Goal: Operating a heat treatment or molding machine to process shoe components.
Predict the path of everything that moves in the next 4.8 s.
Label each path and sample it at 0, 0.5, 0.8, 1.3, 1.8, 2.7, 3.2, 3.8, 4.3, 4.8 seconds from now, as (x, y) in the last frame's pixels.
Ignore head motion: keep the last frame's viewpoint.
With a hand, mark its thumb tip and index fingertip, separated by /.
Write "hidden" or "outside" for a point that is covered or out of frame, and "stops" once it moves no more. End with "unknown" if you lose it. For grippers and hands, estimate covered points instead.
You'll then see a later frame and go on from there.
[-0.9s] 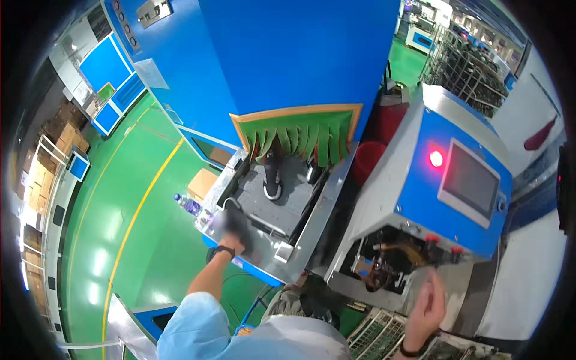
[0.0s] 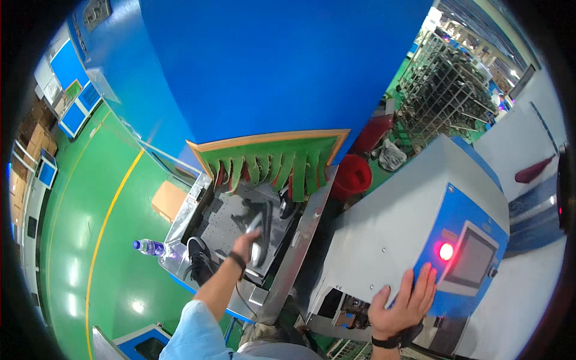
black sneaker with white markings: (258, 232) outside outside outside (369, 339) outside (310, 352) (318, 358) outside (218, 270)
green shoe last: hidden (320, 335) (333, 347) hidden hidden (369, 337) (377, 350) outside hidden hidden
left hand: (248, 233)/(252, 233) outside/(315, 344) outside (338, 354)/(334, 359) (331, 326)/(329, 332) (336, 346)/(334, 358) (310, 329)/(311, 335) (350, 344)/(345, 345) (314, 349)/(306, 345) (218, 290)/(210, 287)
right hand: (388, 290)/(408, 270) (349, 358)/(357, 321) (360, 359)/(345, 353) (382, 346)/(405, 323) (373, 314)/(394, 296) outside outside/(377, 353) outside outside (353, 354)/(356, 345)

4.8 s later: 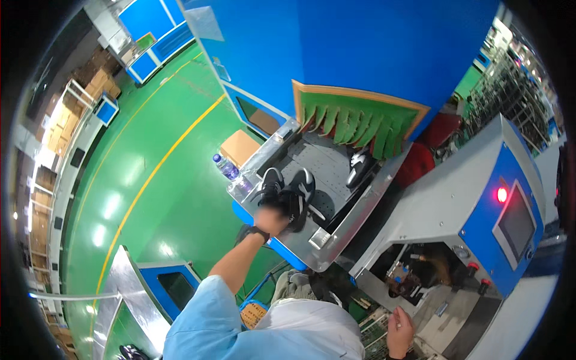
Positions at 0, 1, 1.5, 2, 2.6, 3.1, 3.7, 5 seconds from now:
black sneaker with white markings: (360, 168) (360, 168) (360, 168) (358, 167) (285, 219) (304, 228) (306, 224) (308, 225)
left hand: (287, 221)/(279, 218) (151, 316)/(151, 317) (353, 201)/(344, 186) (348, 186)/(341, 166) (272, 253)/(272, 238) (305, 252)/(285, 235) (305, 240)/(303, 231) (304, 242)/(295, 222)
right hand: (394, 317)/(398, 310) (399, 273)/(399, 262) (462, 231)/(484, 215) (461, 234)/(481, 219) (469, 224)/(485, 208) (459, 224)/(483, 208) (461, 228)/(482, 212) (457, 233)/(479, 218)

